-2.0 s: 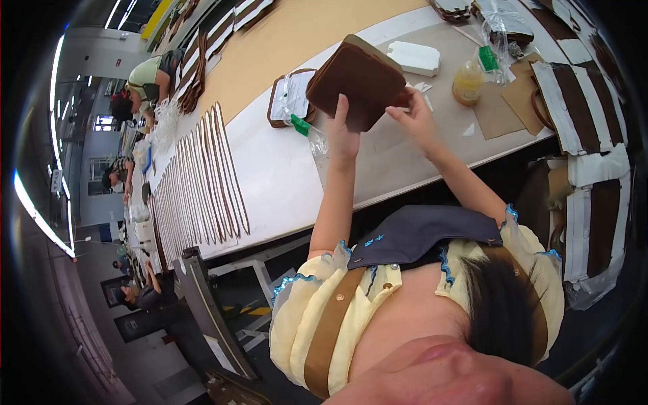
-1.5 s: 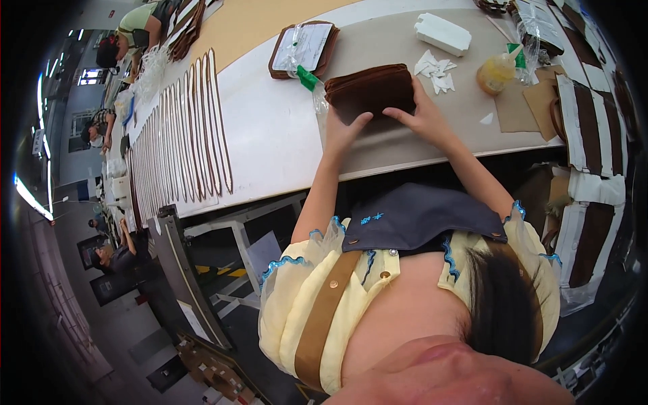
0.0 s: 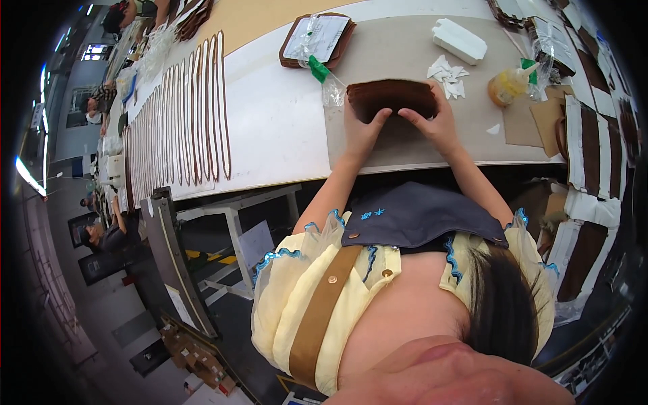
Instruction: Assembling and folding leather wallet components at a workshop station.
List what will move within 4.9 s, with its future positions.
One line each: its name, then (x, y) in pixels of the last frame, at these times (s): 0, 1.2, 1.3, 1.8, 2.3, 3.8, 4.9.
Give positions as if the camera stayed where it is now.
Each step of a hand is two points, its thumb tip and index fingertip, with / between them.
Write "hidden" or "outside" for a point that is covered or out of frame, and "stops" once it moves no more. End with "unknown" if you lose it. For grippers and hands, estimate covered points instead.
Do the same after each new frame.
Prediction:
left hand: (392, 109)/(359, 84) (359, 87)/(369, 83) (363, 87)/(369, 86) (381, 105)/(362, 83) (401, 125)/(371, 85) (389, 112)/(378, 97) (408, 136)/(402, 111)
right hand: (399, 112)/(410, 88) (403, 115)/(410, 85) (406, 110)/(422, 73) (402, 135)/(399, 88) (399, 132)/(419, 84) (421, 109)/(430, 88) (441, 112)/(442, 101)

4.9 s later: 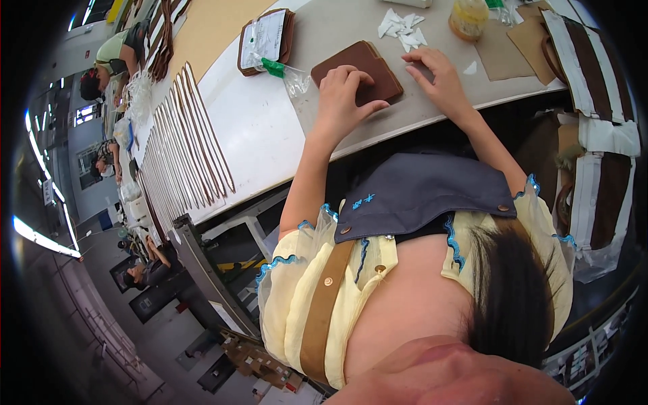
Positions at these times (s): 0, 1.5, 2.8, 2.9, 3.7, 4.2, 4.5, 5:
left hand: (382, 103)/(368, 81) (347, 86)/(337, 72) unknown
right hand: (409, 68)/(407, 57) (380, 39)/(376, 48) (380, 38)/(359, 29) (378, 45)/(357, 32) (344, 59)/(347, 55) (366, 58)/(371, 30) (386, 78)/(377, 50) (379, 87)/(372, 61)

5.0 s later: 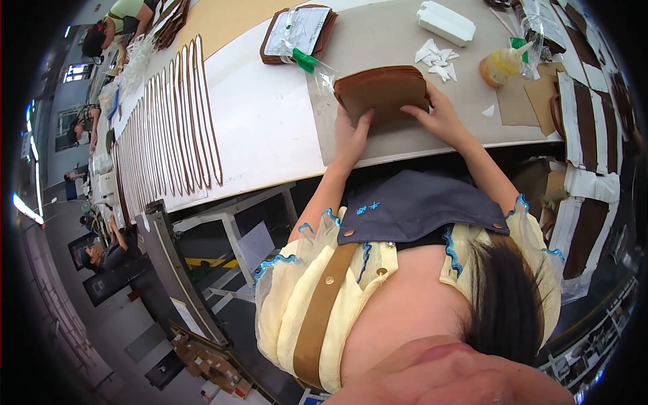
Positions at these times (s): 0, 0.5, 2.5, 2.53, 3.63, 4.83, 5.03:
stack of brown leather wallet panels: (382, 95) (371, 108) (378, 91) stops
left hand: (372, 111)/(356, 90) (387, 117)/(408, 124) (387, 124)/(388, 104) (387, 122)/(387, 105) (379, 110)/(380, 100) (377, 110)/(379, 103) (385, 122)/(389, 112)
right hand: (404, 108)/(402, 81) (408, 101)/(390, 82) (437, 98)/(432, 99) (437, 98)/(431, 99) (417, 121)/(412, 115) (419, 129)/(413, 123) (420, 128)/(413, 122)

